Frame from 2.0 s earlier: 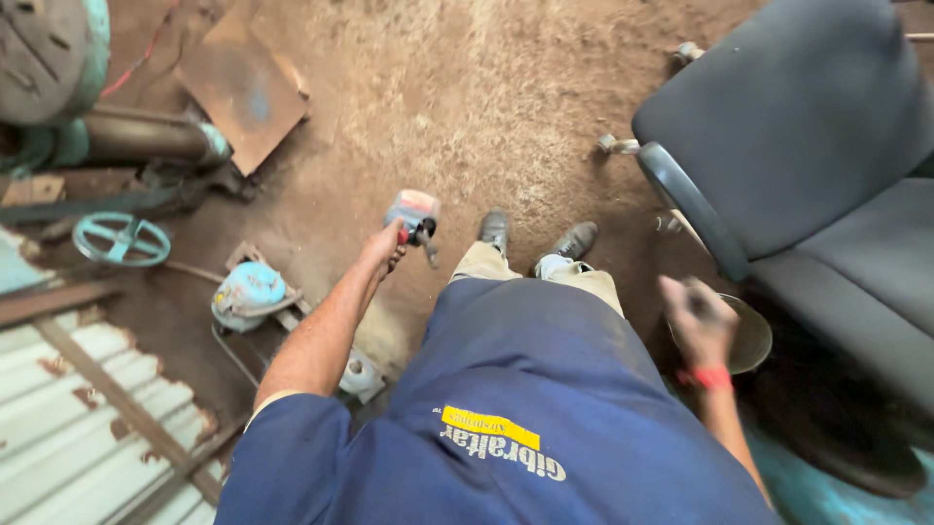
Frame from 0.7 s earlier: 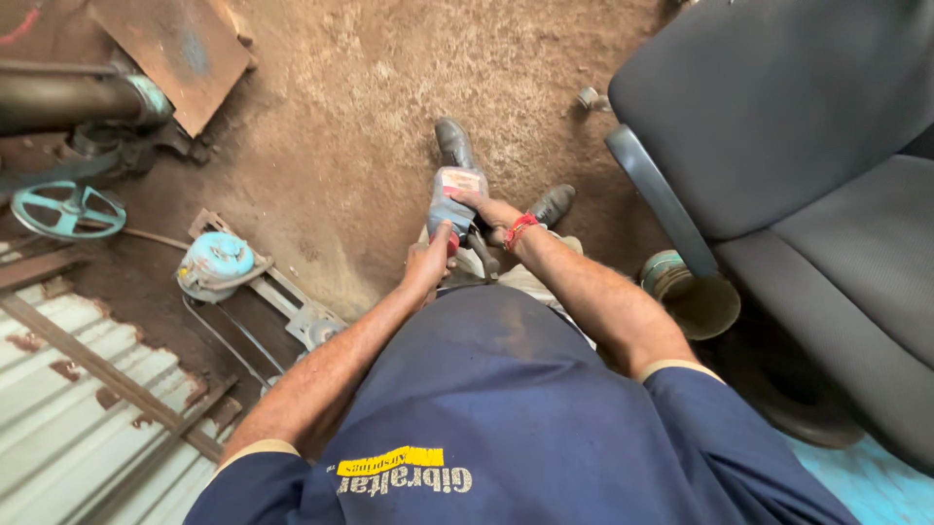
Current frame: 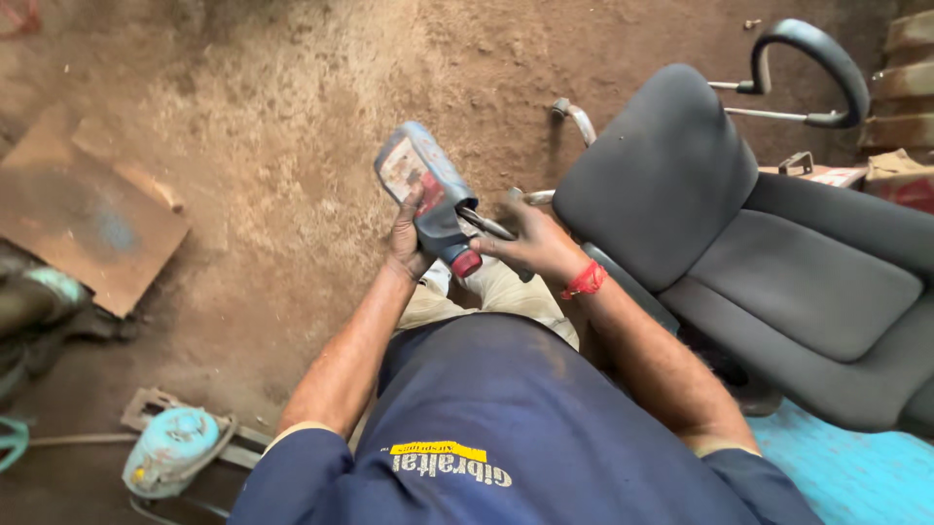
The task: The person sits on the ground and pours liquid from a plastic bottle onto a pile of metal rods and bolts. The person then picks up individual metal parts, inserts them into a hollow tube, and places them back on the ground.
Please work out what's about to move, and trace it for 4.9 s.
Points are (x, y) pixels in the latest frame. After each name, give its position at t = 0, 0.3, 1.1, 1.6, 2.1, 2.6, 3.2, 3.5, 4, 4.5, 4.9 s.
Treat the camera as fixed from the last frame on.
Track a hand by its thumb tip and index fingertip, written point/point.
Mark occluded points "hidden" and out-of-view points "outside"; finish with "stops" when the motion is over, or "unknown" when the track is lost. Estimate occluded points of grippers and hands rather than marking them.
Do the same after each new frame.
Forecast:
grey plastic oil bottle with red cap: (426, 194) (427, 187) (394, 147) (391, 104) (432, 42) (501, 8) outside outside outside outside outside
bunch of long metal rods: (487, 225) (518, 248) (562, 187) (460, 67) outside outside outside outside outside outside outside
left hand: (416, 185)/(443, 177) (422, 185)/(445, 170) (363, 127)/(403, 118) (355, 68)/(404, 79) outside/(465, 20) outside outside outside outside outside outside
right hand: (477, 237)/(489, 214) (483, 259)/(494, 251) (588, 244)/(586, 247) (437, 122)/(455, 142) (476, 45)/(488, 64) outside outside outside outside outside outside

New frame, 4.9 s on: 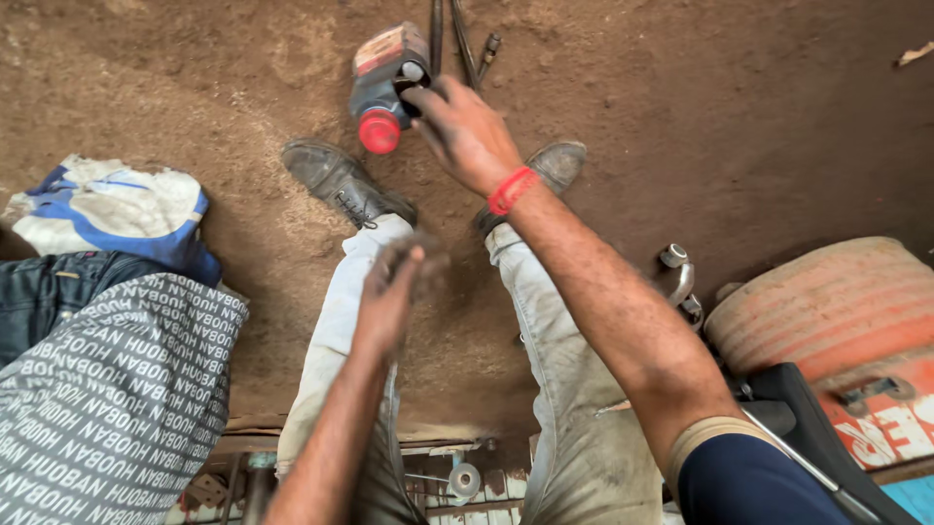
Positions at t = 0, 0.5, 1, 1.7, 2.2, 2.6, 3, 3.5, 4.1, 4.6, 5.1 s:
grey plastic oil bottle with red cap: (388, 82) (388, 82) (388, 82) (388, 82) (388, 82) (388, 82) (388, 82) (390, 105) (383, 298) (396, 260) (343, 248)
long thick dark metal rod: hidden (398, 97) (387, 106) (516, 82) (495, 75) stops
short thick steel punch: hidden hidden hidden (420, 98) (405, 87) (458, 129) (487, 78) stops
left hand: (416, 248)/(419, 231) (404, 229)/(358, 183) (412, 229)/(395, 196) (430, 232)/(427, 213) (424, 238)/(425, 221) (420, 238)/(423, 222) (426, 240)/(425, 225) (392, 229)/(414, 219) (336, 303)/(399, 216) (423, 350)/(401, 223) (276, 262)/(328, 194)
right hand: (420, 123)/(412, 93) (414, 115)/(408, 81) (431, 121)/(423, 107) (520, 80)/(548, 56) (405, 98)/(427, 80) (483, 161)/(510, 163) (442, 161)/(469, 130) (423, 110)/(444, 109) (475, 317)/(458, 290) (463, 234)/(435, 232) (446, 304)/(449, 306)

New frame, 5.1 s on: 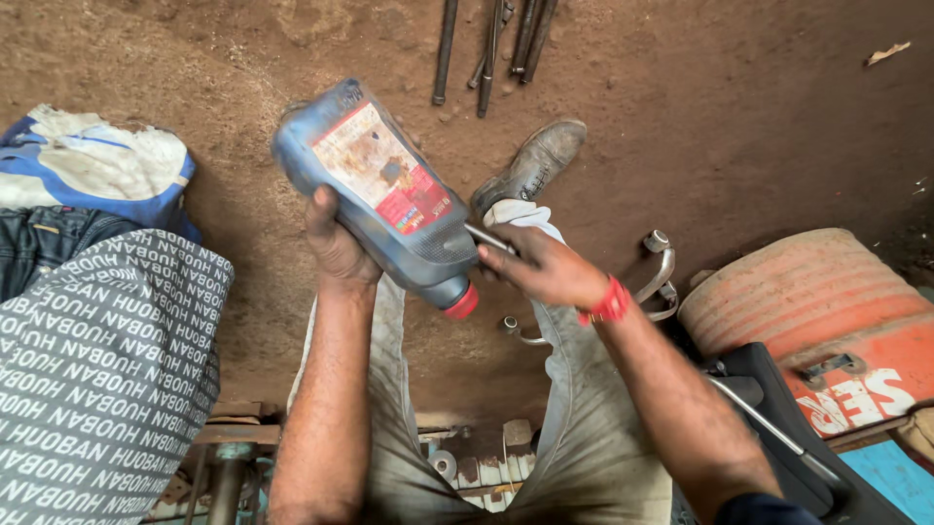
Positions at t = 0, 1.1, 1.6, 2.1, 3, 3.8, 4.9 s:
grey plastic oil bottle with red cap: (379, 193) (368, 197) (358, 188) (367, 198) (412, 179) (398, 210) (336, 200)
pair of short dark metal rods: (492, 239) (487, 83) (462, 77) stops
long thin metal bolt: hidden (457, 224) (478, 234) (501, 257) (479, 125) stops
handful of large metal bolts: hidden hidden hidden hidden hidden (499, 199) (517, 153)
left hand: (324, 195)/(362, 134) (284, 179)/(352, 113) (278, 167)/(337, 110) (288, 165)/(354, 113) (408, 222)/(409, 138) (342, 238)/(386, 151) (244, 186)/(324, 114)
right hand: (483, 255)/(480, 260) (494, 141)/(506, 117) (509, 263)/(503, 263) (517, 300)/(506, 286) (500, 162)/(453, 178) (509, 174)/(487, 182) (546, 126)/(524, 131)

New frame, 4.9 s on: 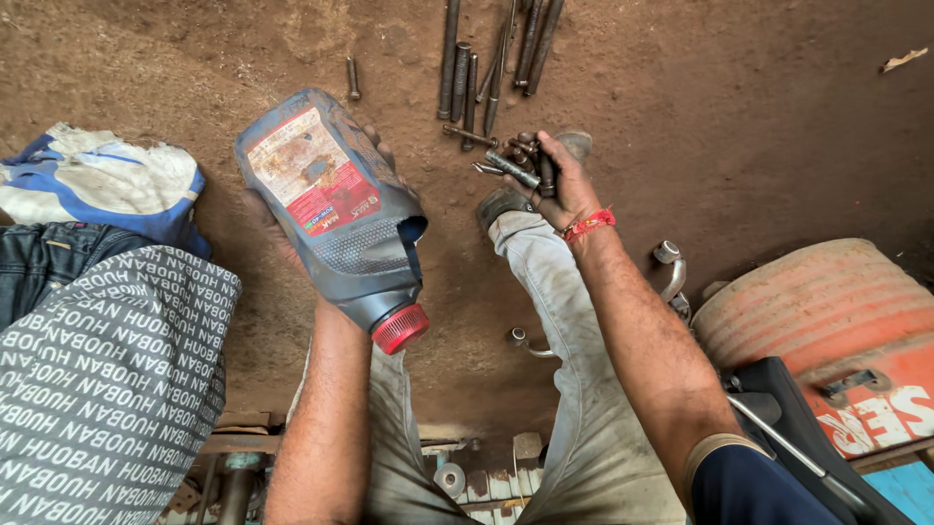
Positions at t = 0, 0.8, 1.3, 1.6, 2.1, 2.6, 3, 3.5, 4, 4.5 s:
grey plastic oil bottle with red cap: (333, 211) (331, 211) (334, 208) (335, 206) (352, 206) (376, 196) (392, 192) (491, 242) (614, 363) (422, 208)
handful of large metal bolts: (518, 162) (515, 158) (501, 145) (463, 92) stops
handful of small metal parts: hidden hidden hidden hidden hidden hidden hidden hidden (528, 238) (539, 210)
greenish threaded metal bolt: (509, 168) (504, 158) (430, 79) stops
left hand: (242, 200)/(320, 128) (233, 195)/(318, 123) (240, 192)/(319, 124) (244, 192)/(322, 126) (262, 184)/(343, 127) (293, 171)/(370, 114) (313, 171)/(383, 119) (512, 324)/(485, 206) (593, 431)/(614, 333) (343, 190)/(384, 140)
right hand: (547, 135)/(525, 140) (541, 126)/(525, 132) (509, 122)/(505, 122) (493, 151)/(489, 149) (519, 249)/(504, 245) (489, 245)/(475, 244) (495, 242)/(479, 241) (540, 207)/(504, 211) (551, 204)/(517, 218) (574, 183)/(523, 180)

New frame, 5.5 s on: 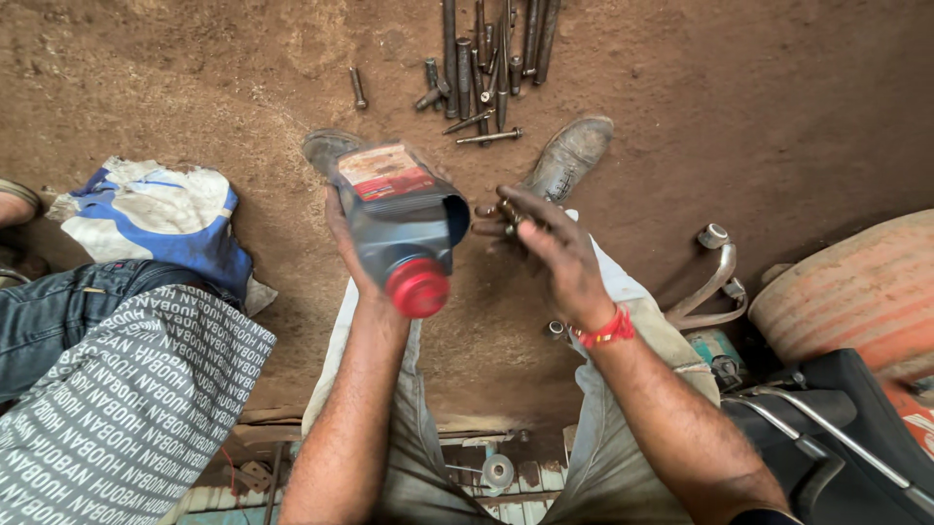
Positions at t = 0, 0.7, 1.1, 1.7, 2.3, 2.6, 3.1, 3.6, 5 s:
grey plastic oil bottle with red cap: (397, 223) (429, 228) (426, 231) (435, 206) (446, 165) (408, 141) (389, 30) (363, 23) (363, 23)
small hollow metal tube: hidden hidden hidden hidden hidden hidden (482, 232) (493, 248) hidden
left hand: (321, 189)/(382, 152) (364, 183)/(429, 174) (364, 182)/(431, 172) (382, 185)/(433, 179) (432, 201)/(427, 182) (414, 187)/(400, 163) (374, 62)/(368, 53) (363, 143)/(330, 123) (325, 363)/(319, 347)
right hand: (525, 227)/(503, 191) (498, 310)/(500, 246) (483, 292)/(497, 235) (463, 292)/(466, 251) (452, 266)/(470, 209) (456, 267)/(462, 221) (497, 237)/(483, 218) (495, 256)/(491, 233) (496, 485)/(492, 467)

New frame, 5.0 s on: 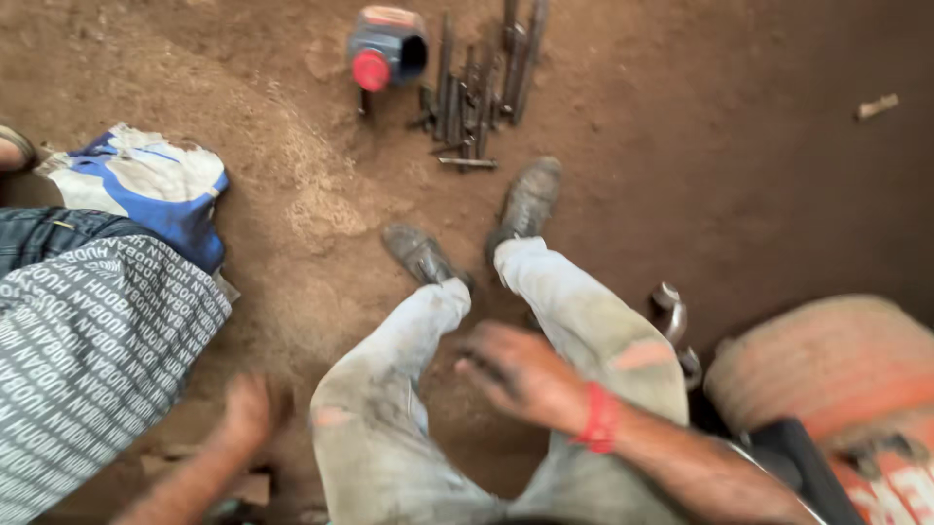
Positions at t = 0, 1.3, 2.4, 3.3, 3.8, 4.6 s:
grey plastic oil bottle with red cap: (387, 47) (389, 32) (388, 36) (367, 34) (376, 62) (376, 62)
greenish threaded metal bolt: (425, 105) (425, 105) hidden hidden (354, 133) (390, 93)
left hand: (294, 336)/(292, 320) (398, 43)/(382, 25) (376, 48)/(359, 23) (356, 28)/(340, 17) outside (415, 101)/(408, 62)
right hand: (462, 379)/(460, 361) (473, 249)/(473, 232) (425, 105)/(421, 91) (457, 105)/(457, 93) (387, 161)/(381, 131) (417, 132)/(407, 95)

